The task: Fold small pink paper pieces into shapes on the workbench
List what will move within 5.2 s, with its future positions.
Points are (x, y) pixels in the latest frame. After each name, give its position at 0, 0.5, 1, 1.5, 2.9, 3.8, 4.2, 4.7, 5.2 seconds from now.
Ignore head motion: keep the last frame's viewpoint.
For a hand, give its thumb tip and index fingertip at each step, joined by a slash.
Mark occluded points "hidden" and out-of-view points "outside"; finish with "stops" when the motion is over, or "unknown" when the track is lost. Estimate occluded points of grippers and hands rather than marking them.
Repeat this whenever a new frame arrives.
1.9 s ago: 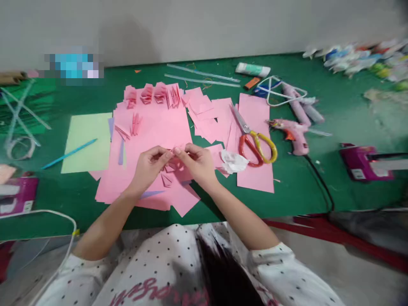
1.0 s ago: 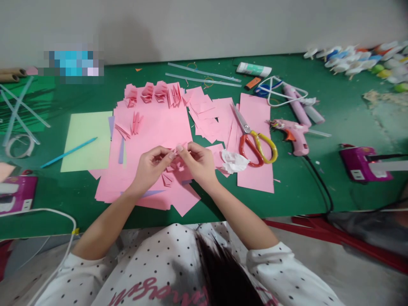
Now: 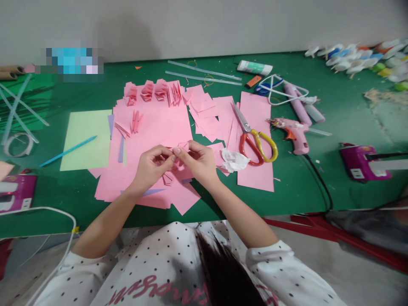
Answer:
left hand: (175, 157)/(173, 160) (176, 157)/(174, 162) (178, 158)/(175, 163) (180, 159)/(175, 166) (175, 154)/(169, 160) (180, 159)/(174, 166) (181, 158)/(175, 167) (182, 166)/(175, 172) (175, 157)/(168, 166)
right hand: (174, 149)/(183, 161) (175, 151)/(182, 161) (173, 151)/(177, 154) (173, 150)/(175, 156) (173, 150)/(179, 159) (180, 144)/(186, 157) (176, 149)/(183, 161) (174, 151)/(181, 161) (173, 152)/(179, 162)

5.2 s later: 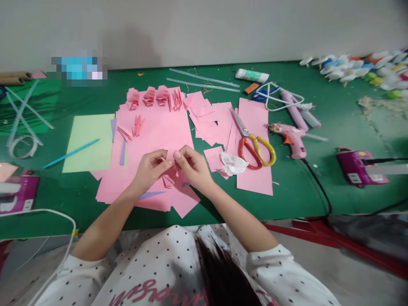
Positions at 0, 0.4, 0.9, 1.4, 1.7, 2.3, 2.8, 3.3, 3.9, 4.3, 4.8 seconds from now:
small folded pink paper piece: (172, 157) (172, 157) (180, 159) hidden hidden hidden hidden hidden hidden hidden hidden
small folded pink paper piece: (168, 150) (168, 150) (168, 150) (170, 150) (170, 149) (175, 155) (173, 156) (171, 154) (172, 153) (172, 151) (174, 150)
left hand: (176, 160)/(169, 168) (175, 160)/(166, 167) (154, 144)/(155, 138) (166, 151)/(165, 138) (164, 148)/(160, 136) (172, 154)/(170, 144) (171, 153)/(169, 159) (170, 152)/(166, 154) (172, 152)/(169, 157) (171, 152)/(169, 156) (173, 155)/(171, 159)
right hand: (174, 154)/(179, 165) (175, 155)/(178, 165) (186, 149)/(189, 159) (179, 148)/(186, 161) (182, 146)/(182, 148) (179, 150)/(177, 148) (172, 158)/(176, 142) (176, 158)/(170, 147) (172, 159)/(168, 150) (171, 159)/(172, 156) (178, 152)/(180, 153)

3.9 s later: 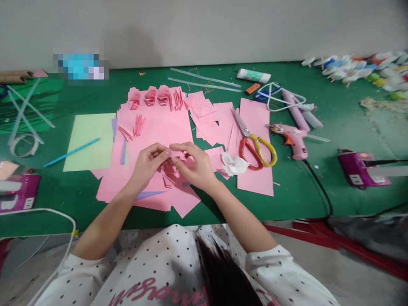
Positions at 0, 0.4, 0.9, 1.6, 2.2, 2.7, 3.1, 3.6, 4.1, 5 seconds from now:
left hand: (172, 151)/(170, 156) (172, 151)/(169, 156) (174, 154)/(171, 158) (174, 158)/(170, 161) (175, 161)/(177, 156) (177, 161)/(179, 160) (179, 160)/(175, 165) (176, 157)/(172, 164) (177, 159)/(175, 165) (175, 157)/(171, 164)
right hand: (173, 159)/(169, 150) (172, 158)/(173, 156) (179, 152)/(181, 153) (179, 151)/(181, 153) (175, 159)/(177, 158) (176, 157)/(181, 162) (176, 155)/(188, 165) (175, 157)/(182, 160) (176, 156)/(187, 163) (181, 150)/(188, 162)

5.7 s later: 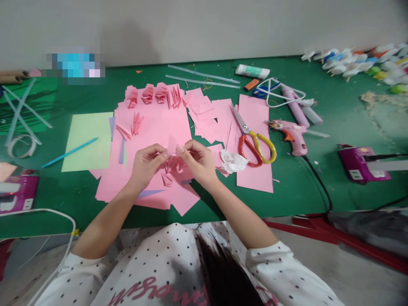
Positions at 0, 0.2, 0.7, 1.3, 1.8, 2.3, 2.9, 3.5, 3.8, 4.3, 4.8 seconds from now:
left hand: (170, 154)/(167, 159) (169, 155)/(165, 161) (175, 155)/(166, 163) (171, 153)/(167, 162) (176, 156)/(166, 162) (172, 151)/(171, 163) (175, 156)/(170, 163) (178, 158)/(170, 165) (174, 155)/(168, 164) stops

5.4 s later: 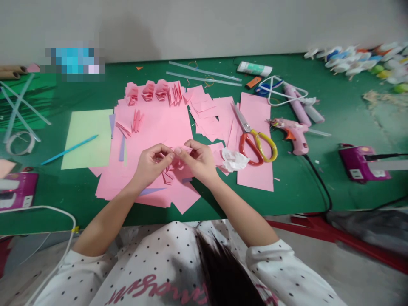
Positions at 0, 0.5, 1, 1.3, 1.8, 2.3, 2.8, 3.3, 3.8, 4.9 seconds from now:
left hand: (174, 155)/(171, 158) (179, 155)/(171, 159) (170, 145)/(168, 159) (171, 152)/(166, 167) (170, 149)/(165, 158) (171, 152)/(168, 160) (176, 154)/(173, 162) (176, 152)/(173, 161) (176, 151)/(170, 159) (178, 154)/(167, 163)
right hand: (173, 151)/(185, 158) (176, 148)/(182, 155) (171, 156)/(171, 156) (170, 161)/(167, 164) (174, 152)/(173, 152) (176, 149)/(178, 151) (177, 147)/(179, 149) (178, 145)/(180, 148) (175, 148)/(178, 154) (175, 147)/(178, 156)

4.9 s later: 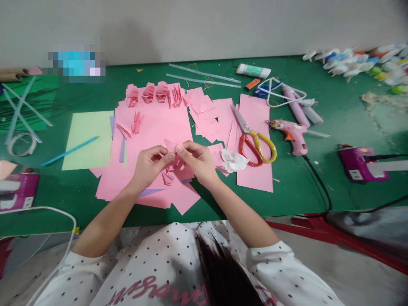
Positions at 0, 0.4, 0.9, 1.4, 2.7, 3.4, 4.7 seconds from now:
left hand: (178, 155)/(167, 164) (178, 156)/(167, 163) (174, 152)/(172, 165) (176, 156)/(173, 162) (177, 155)/(175, 162) (175, 151)/(172, 153) (177, 159)/(172, 165)

